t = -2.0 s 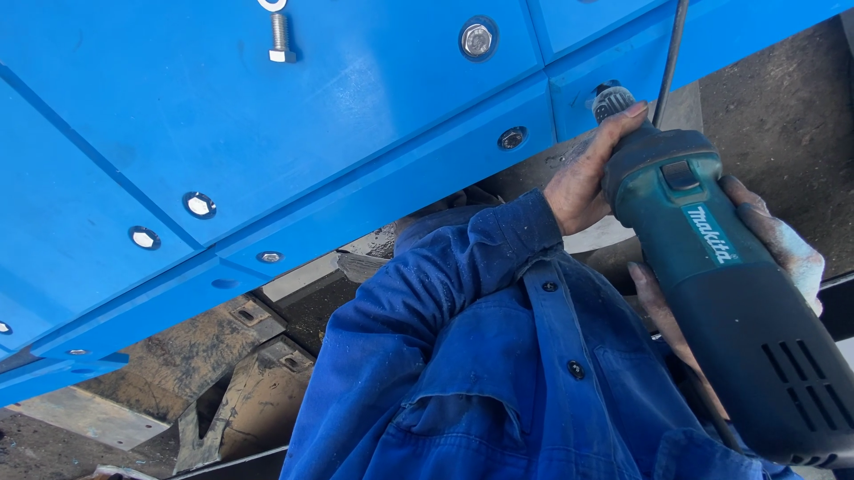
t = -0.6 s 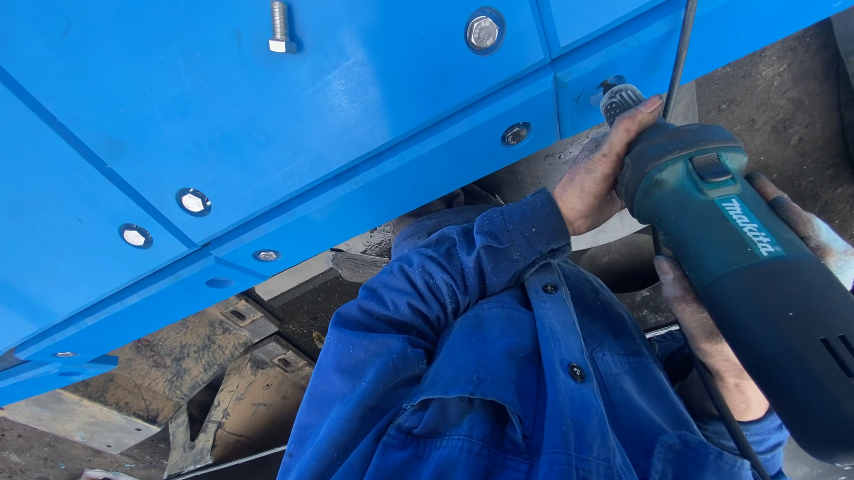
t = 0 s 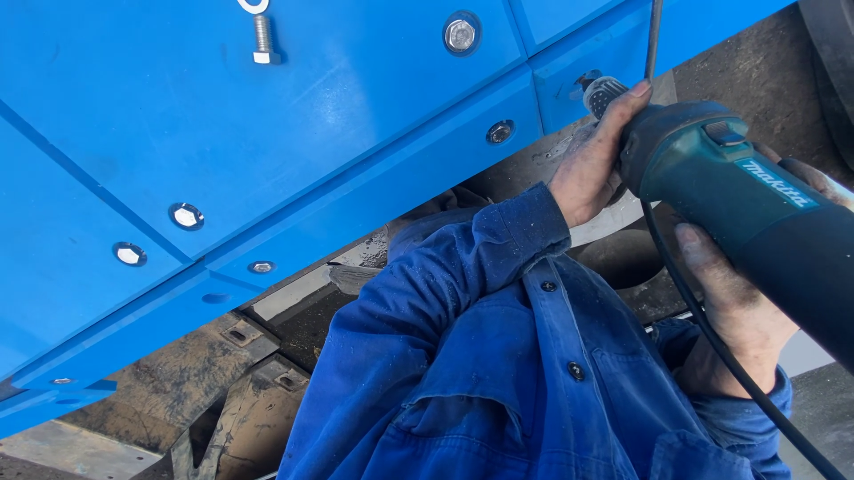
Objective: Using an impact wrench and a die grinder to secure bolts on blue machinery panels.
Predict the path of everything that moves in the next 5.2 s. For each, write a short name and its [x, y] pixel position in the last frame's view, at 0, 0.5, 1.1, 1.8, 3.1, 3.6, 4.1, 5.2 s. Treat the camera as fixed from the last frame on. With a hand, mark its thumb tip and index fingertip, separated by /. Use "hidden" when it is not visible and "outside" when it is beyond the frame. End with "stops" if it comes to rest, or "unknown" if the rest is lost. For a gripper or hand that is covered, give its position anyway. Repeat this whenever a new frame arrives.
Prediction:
teal and black Makita die grinder: [747, 193] [744, 206] [676, 228] [711, 217] [699, 227] [731, 204] [739, 227] [578, 288]
left hand: [632, 96]/[660, 106] [635, 101]/[655, 125] [607, 119]/[627, 97] [613, 102]/[640, 100] [612, 101]/[644, 111] [622, 97]/[653, 104] [642, 114]/[657, 140] [546, 205]/[557, 194]
right hand: [681, 240]/[763, 195] [683, 244]/[784, 195] [789, 173]/[836, 117] [634, 243]/[744, 187] unknown

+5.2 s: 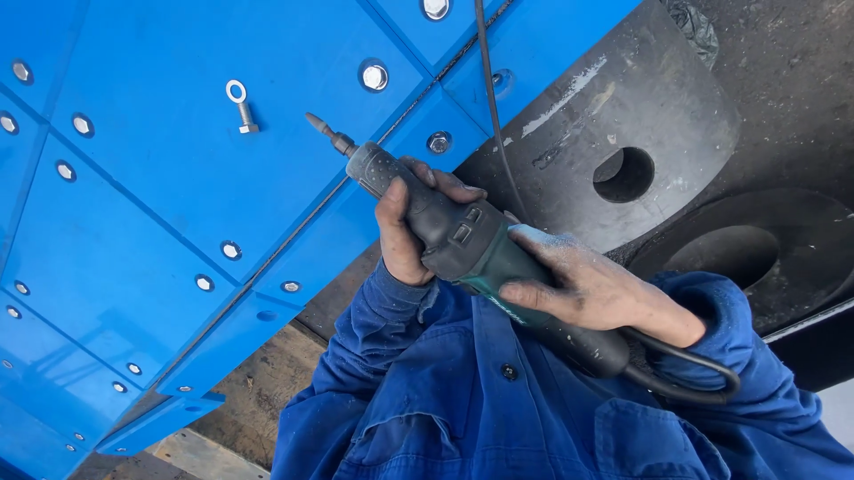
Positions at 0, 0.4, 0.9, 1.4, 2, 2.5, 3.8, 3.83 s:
teal and black Makita die grinder: [496, 263] [501, 254] [531, 265] [472, 256] [447, 241] [314, 120] [230, 52] [230, 52]
left hand: [393, 183]/[427, 176] [392, 166]/[423, 160] [451, 165]/[484, 164] [361, 166]/[418, 153] [327, 154]/[391, 139] [247, 64]/[292, 49] [490, 133]/[435, 49] [496, 134]/[442, 50]
right hand: [505, 296]/[491, 238] [472, 287]/[491, 235] [519, 301]/[525, 219] [445, 271]/[456, 179] [427, 261]/[423, 156] [610, 80]/[605, 46] [565, 65]/[543, 53] [565, 67]/[542, 56]

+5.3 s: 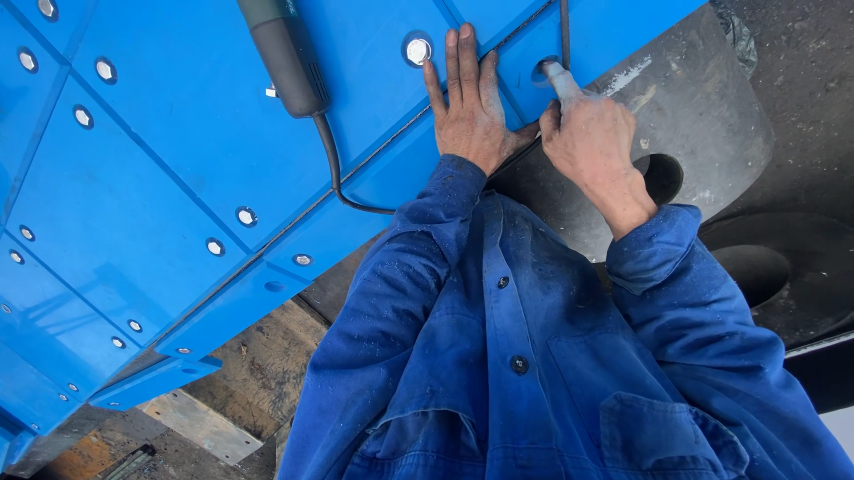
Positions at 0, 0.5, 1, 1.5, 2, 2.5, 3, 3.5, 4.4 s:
silver hex bolt: [271, 91] [271, 91] [271, 91] [271, 91] [221, 100] [573, 101] [528, 129] [511, 134] [540, 179]
silver flat washer: [267, 52] [267, 52] [267, 52] [267, 52] [267, 52] [267, 52] [356, 110] [448, 170] [523, 171]
left hand: [546, 118]/[491, 51] [538, 134]/[473, 68] [535, 139]/[485, 66] [521, 107]/[479, 57] [512, 102]/[483, 61] [221, 89]/[194, 74] [259, 63]/[251, 57] [435, 177]/[439, 167] [512, 176]/[528, 164]
right hand: [553, 107]/[547, 64] [552, 115]/[550, 66] [527, 84]/[537, 61] [293, 111]/[259, 104] [227, 105]/[199, 90] [583, 106]/[592, 94] [537, 131]/[544, 109] [519, 146]/[525, 124] [548, 198]/[558, 179]

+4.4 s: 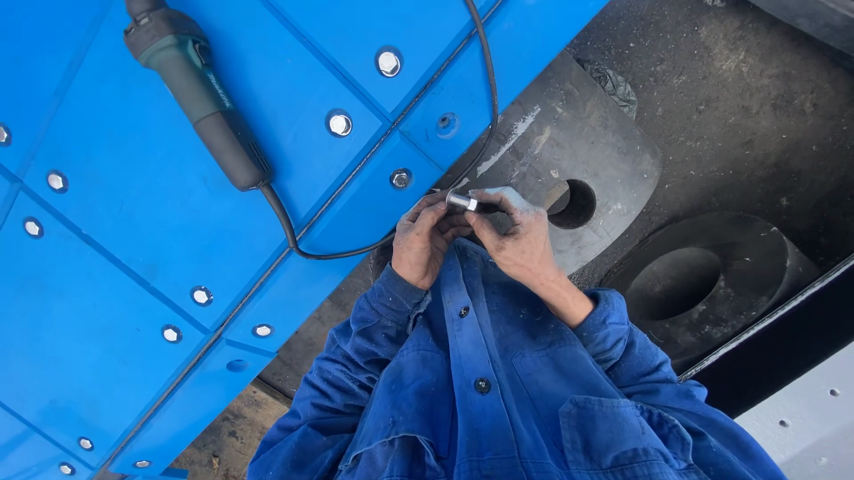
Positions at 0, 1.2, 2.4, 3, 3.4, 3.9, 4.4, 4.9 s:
silver hex bolt: [462, 201] [445, 121] [445, 118] [442, 120] [442, 119] [447, 119] [452, 118] [440, 122]
left hand: [439, 205]/[452, 193] [467, 169]/[408, 120] stops
right hand: [471, 215]/[476, 199] [447, 132]/[446, 114] [445, 130]/[446, 110] [443, 132]/[442, 113] [447, 131]/[447, 110] [442, 130]/[462, 121] [443, 122]/[470, 123] [450, 131]/[444, 113]

